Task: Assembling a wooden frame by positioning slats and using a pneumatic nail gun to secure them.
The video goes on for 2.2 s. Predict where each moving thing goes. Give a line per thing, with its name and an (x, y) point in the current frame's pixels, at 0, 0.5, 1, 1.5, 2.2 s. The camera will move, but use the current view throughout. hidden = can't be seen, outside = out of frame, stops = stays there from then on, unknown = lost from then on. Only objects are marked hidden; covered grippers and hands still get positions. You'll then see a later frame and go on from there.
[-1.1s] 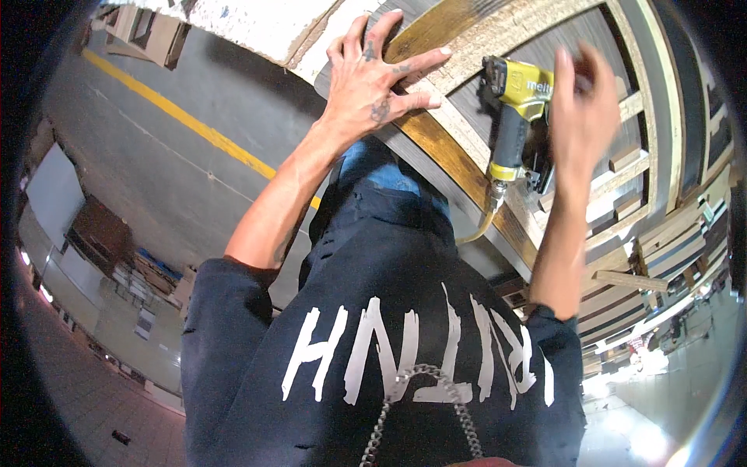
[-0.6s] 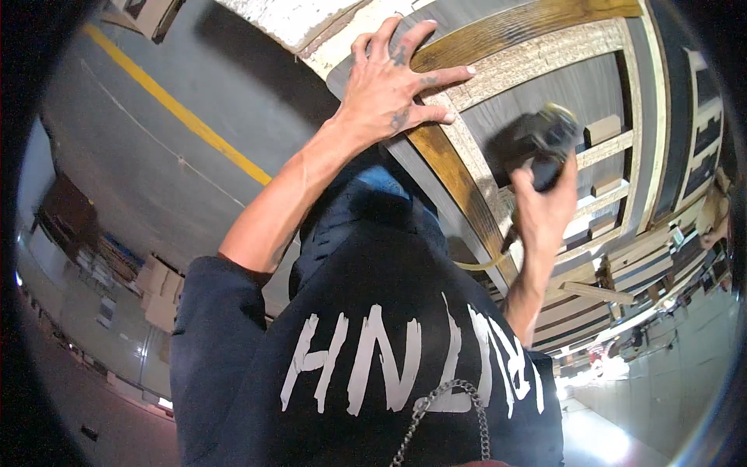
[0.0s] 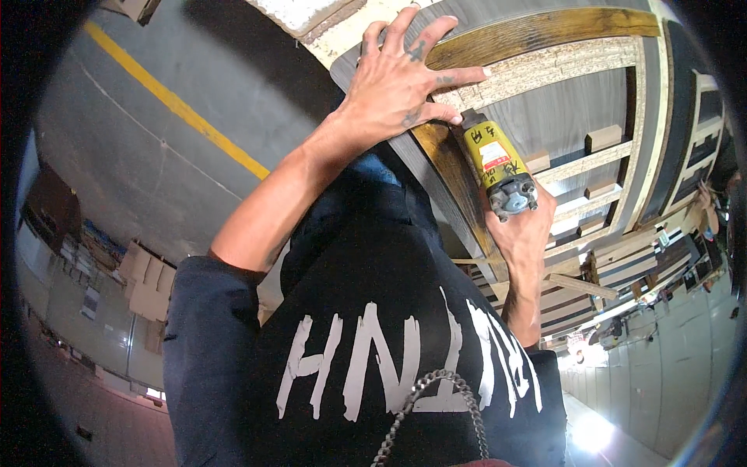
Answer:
yellow and black pneumatic nail gun: (497, 166) (489, 168) (495, 167) (496, 164) (494, 151)

